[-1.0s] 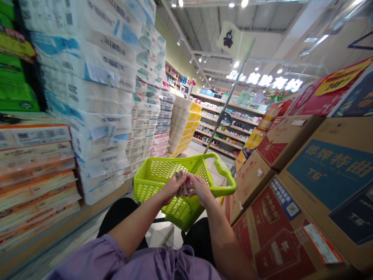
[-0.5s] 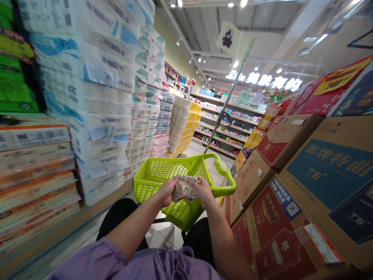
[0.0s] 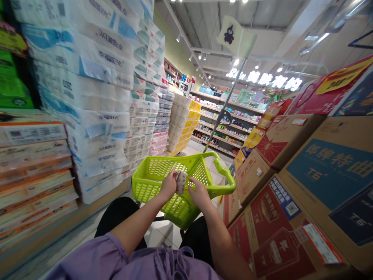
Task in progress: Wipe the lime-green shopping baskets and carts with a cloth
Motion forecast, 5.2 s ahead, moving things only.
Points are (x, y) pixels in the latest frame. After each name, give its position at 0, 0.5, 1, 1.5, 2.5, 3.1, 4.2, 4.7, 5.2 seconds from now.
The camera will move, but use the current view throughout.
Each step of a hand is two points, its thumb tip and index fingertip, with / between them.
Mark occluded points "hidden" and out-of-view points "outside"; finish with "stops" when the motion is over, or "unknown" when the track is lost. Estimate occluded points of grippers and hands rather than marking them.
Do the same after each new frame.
lime-green shopping cart with flag pole: (175, 189) (178, 187) (177, 189) (177, 187) (178, 185) (180, 183) (176, 172) stops
small patterned cloth: (181, 182) hidden hidden hidden hidden hidden hidden hidden (202, 166)
left hand: (177, 178)/(181, 172) (174, 189)/(183, 181) (166, 189)/(165, 179) (162, 185)/(160, 178) (179, 185)/(176, 177) (181, 183)/(179, 176) (184, 174)/(188, 171) (189, 177)/(191, 171) (185, 176)/(185, 174)
right hand: (187, 188)/(185, 181) (192, 192)/(189, 185) (190, 194)/(189, 185) (189, 194)/(188, 185) (201, 185)/(201, 182) (210, 184)/(212, 184) (191, 182)/(195, 175) (191, 182)/(189, 172) (198, 179)/(198, 167)

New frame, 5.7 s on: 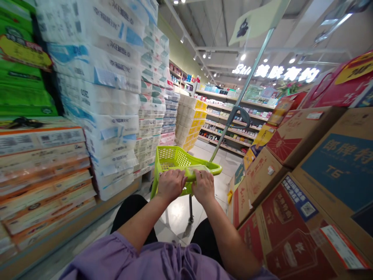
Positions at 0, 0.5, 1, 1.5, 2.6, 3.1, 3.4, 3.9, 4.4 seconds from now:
lime-green shopping cart with flag pole: (181, 171) (179, 171) (183, 173) (186, 174) (189, 172) stops
small patterned cloth: (201, 170) (209, 166) hidden hidden hidden hidden (199, 170) hidden hidden
left hand: (187, 178)/(185, 172) (179, 174)/(178, 165) (174, 169)/(173, 163) (174, 173)/(173, 164) (193, 173)/(192, 164) (201, 182)/(200, 169) (196, 170)/(199, 161) (187, 165)/(184, 165) (187, 165)/(186, 164)
right hand: (196, 181)/(196, 169) (201, 177)/(200, 170) (201, 181)/(198, 176) (204, 181)/(201, 178) (201, 181)/(200, 178) (199, 178)/(198, 177) (199, 176)/(202, 163) (199, 178)/(199, 170) (207, 181)/(203, 174)

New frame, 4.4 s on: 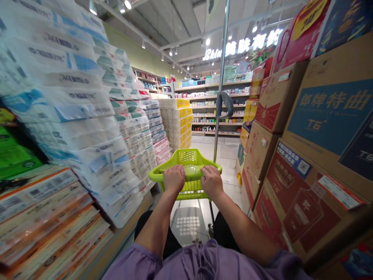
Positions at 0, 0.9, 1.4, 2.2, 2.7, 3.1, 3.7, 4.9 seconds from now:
small patterned cloth: hidden (215, 166) hidden hidden (184, 177) hidden hidden hidden
left hand: (183, 168)/(182, 167) (180, 168)/(181, 167) (178, 168)/(178, 168) (182, 170)/(183, 169) (180, 172)/(179, 164) (171, 176)/(172, 173) (163, 180)/(165, 173) (183, 178)/(184, 166)
right hand: (206, 176)/(201, 170) (218, 166)/(212, 165) (207, 173)/(203, 170) (186, 176)/(180, 166) (193, 170)/(192, 166) stops

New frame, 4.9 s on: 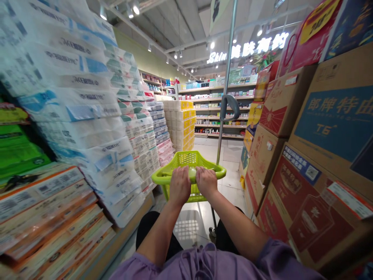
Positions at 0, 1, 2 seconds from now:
left hand: (187, 179)/(188, 167) (159, 179)/(163, 172) (182, 173)/(183, 168)
right hand: (197, 172)/(196, 168) (196, 172)/(195, 168) (185, 180)/(182, 172)

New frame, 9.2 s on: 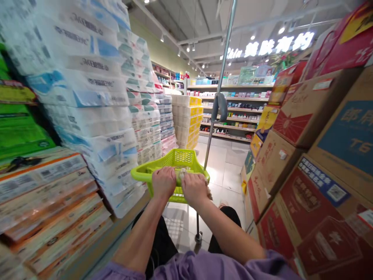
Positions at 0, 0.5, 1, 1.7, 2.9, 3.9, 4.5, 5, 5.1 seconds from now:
lime-green shopping cart with flag pole: (174, 174) (175, 174) (185, 175) (191, 175) (194, 176) stops
small patterned cloth: (185, 174) (187, 174) (201, 172) (209, 175) (205, 176) (199, 187) (187, 178) (170, 181) (165, 163)
left hand: (174, 171)/(175, 171) (177, 171)/(175, 172) (197, 176)/(197, 175) (196, 179)/(196, 173) (178, 171)/(177, 171) (193, 183)/(194, 173) (185, 179)/(186, 170) (166, 166)/(169, 161) (160, 154)/(160, 147)
right hand: (185, 178)/(186, 176) (189, 179)/(191, 177) (200, 176)/(203, 176) (207, 177)/(212, 181) (204, 182)/(205, 176) (206, 172)/(202, 162) (200, 181)/(203, 172) stops

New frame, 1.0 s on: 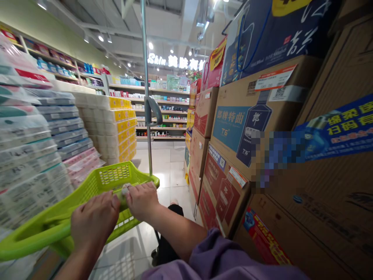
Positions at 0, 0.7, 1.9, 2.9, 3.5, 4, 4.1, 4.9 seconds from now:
lime-green shopping cart with flag pole: (99, 206) (111, 201) (116, 201) (116, 200) (117, 200) (122, 200) stops
small patterned cloth: (127, 191) (138, 190) (132, 193) (124, 210) (106, 207) (70, 228) (49, 205) (101, 210)
left hand: (118, 199)/(119, 197) (118, 204)/(120, 194) (87, 204)/(88, 205) (114, 210)/(117, 197) (102, 211)/(103, 197) (56, 209)/(67, 196) (31, 196)/(33, 183) (96, 220)/(100, 203)
right hand: (125, 196)/(131, 194) (136, 193)/(144, 195) (131, 201)/(132, 193) (130, 189)/(126, 179) (127, 202)/(130, 189) (129, 201)/(132, 189) (129, 201)/(132, 189) (132, 200)/(134, 189)

